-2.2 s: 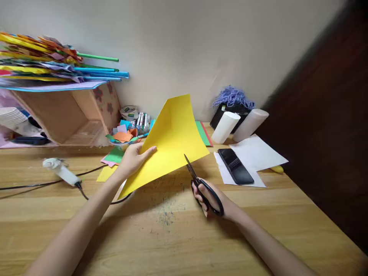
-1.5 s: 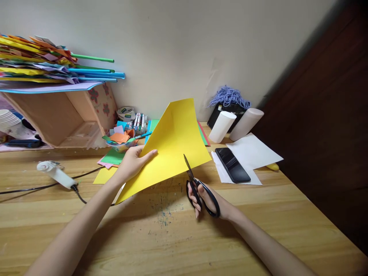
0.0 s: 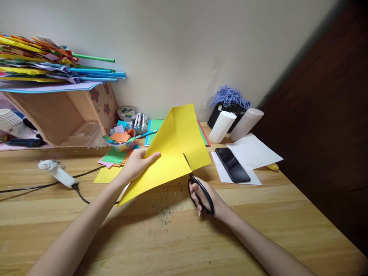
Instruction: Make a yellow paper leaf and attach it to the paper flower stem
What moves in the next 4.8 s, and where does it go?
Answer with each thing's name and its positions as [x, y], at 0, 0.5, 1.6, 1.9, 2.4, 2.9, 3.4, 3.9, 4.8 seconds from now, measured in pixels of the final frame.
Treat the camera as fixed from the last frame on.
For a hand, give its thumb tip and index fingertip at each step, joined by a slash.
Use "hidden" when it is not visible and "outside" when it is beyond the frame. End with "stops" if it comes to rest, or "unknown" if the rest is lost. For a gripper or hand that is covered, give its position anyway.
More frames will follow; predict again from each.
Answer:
large yellow paper sheet: [168, 155] [170, 157] [170, 160] [169, 161] [168, 162] [171, 169] [170, 169] [172, 173] [169, 184]
left hand: [161, 155]/[160, 159] [163, 157]/[162, 161] [164, 159]/[162, 164] [164, 158]/[162, 164] [163, 159]/[161, 164] [169, 164]/[168, 169] [169, 163]/[168, 169] [172, 167]/[170, 174] [170, 161]/[165, 172]
right hand: [191, 183]/[191, 191] [199, 182]/[189, 192] [192, 182]/[192, 191] [197, 180]/[190, 192] [203, 177]/[191, 195] [201, 178]/[193, 192] [195, 179]/[194, 187] [201, 177]/[195, 197] [195, 183]/[185, 195]

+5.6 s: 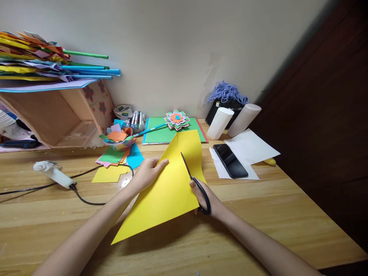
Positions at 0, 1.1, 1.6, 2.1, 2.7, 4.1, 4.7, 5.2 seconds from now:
large yellow paper sheet: [167, 188] [166, 195] [164, 198] [166, 206] [165, 207] [168, 220] [167, 220] [163, 205]
black scissors: [194, 182] hidden [190, 187] [190, 187] [190, 187] [185, 188] [184, 187] [194, 181]
left hand: [169, 162]/[165, 172] [173, 165]/[172, 175] [167, 158]/[164, 170] [170, 162]/[165, 174] [172, 163]/[169, 175] [171, 164]/[170, 174] [171, 164]/[168, 174] [161, 155]/[161, 158]

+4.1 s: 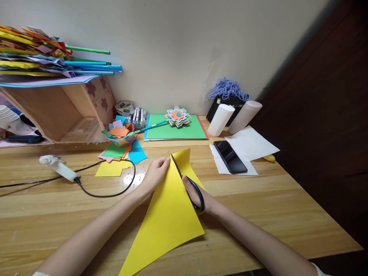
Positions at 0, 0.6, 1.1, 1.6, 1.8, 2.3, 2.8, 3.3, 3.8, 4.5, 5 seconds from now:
large yellow paper sheet: [168, 211] [168, 212] [164, 197] [184, 171] [183, 170] [181, 168] [159, 166] [155, 173] [165, 191] [158, 179] [155, 176]
black scissors: [186, 181] [185, 181] [194, 175] [209, 160] [206, 160] [205, 159] [208, 162] stops
yellow paper strip: hidden [196, 195] [196, 195] [196, 195] [196, 195] [196, 195] [190, 187] [202, 157] [195, 137] stops
left hand: [172, 158]/[170, 169] [172, 158]/[169, 169] [162, 150]/[162, 153] [180, 194]/[182, 168] [176, 186]/[179, 170] [179, 185]/[177, 180] [155, 176]/[160, 177] [152, 186]/[153, 183] [161, 178]/[160, 179] [144, 163]/[148, 157] [151, 193]/[155, 173]
right hand: [183, 176]/[167, 181] [179, 179]/[173, 188] [181, 184]/[184, 181] [201, 157]/[205, 165] [205, 162]/[208, 164] [203, 164]/[205, 163] [188, 183]/[192, 170] [198, 156]/[204, 157] [195, 130]/[203, 128] [184, 210]/[166, 205] [183, 202]/[174, 183]

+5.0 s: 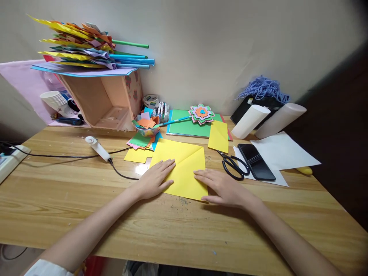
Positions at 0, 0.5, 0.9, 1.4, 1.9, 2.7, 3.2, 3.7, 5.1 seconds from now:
large yellow paper sheet: [178, 167] [181, 167] [181, 167] [181, 167] [181, 167] [181, 167] [177, 170] [179, 164] [172, 161]
left hand: [173, 182]/[178, 165] [179, 174]/[184, 170] [203, 166]/[203, 167] [197, 154]/[196, 156] [217, 162]/[214, 165] [155, 110]/[154, 121] [149, 133]/[157, 127] [175, 186]/[175, 186] [181, 211]/[183, 180]
right hand: [203, 195]/[195, 177] [218, 165]/[213, 160] [218, 169]/[212, 163] [223, 166]/[215, 160] [218, 165]/[216, 164] [214, 168]/[213, 174] [209, 199]/[196, 187] [203, 192]/[198, 183] [192, 166]/[197, 169]

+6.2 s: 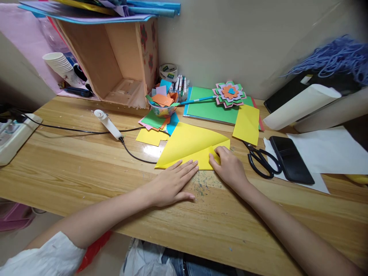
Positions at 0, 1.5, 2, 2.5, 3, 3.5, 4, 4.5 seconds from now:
large yellow paper sheet: [191, 147] [194, 150] [195, 149] [194, 149] [198, 148] [210, 147] [220, 163] [222, 155]
left hand: [197, 201]/[202, 169] [156, 194]/[167, 171] [155, 198]/[158, 172] [157, 192]/[159, 173] [187, 171]/[177, 167] [209, 164]/[215, 166] [198, 179]/[207, 177] [204, 172]/[197, 177]
right hand: [212, 155]/[215, 159] [203, 171]/[201, 171] [181, 177]/[173, 173] [210, 175]/[202, 172] [233, 178]/[223, 170] [245, 170]/[239, 157] [250, 198]/[240, 188] [256, 187]/[252, 188]

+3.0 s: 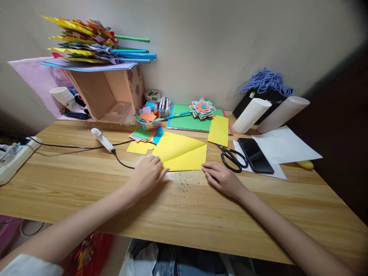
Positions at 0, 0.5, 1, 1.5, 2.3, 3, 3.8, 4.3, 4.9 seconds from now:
large yellow paper sheet: [178, 153] [186, 151] [196, 163] [197, 156] [196, 159] [195, 159] [194, 157] stops
left hand: [169, 171]/[162, 170] [186, 163]/[191, 165] [179, 178]/[187, 176] [182, 171]/[178, 177] [182, 171]/[178, 176] [180, 171]/[172, 176] [189, 183]/[209, 181] [189, 184]/[206, 179] [216, 182]/[222, 174]
right hand: [208, 175]/[200, 169] [216, 167]/[209, 156] [223, 189]/[214, 182] [226, 179]/[224, 181] [220, 174]/[228, 179] [220, 174]/[230, 179] [232, 179]/[230, 177] [237, 187]/[225, 181] [228, 177]/[231, 180]

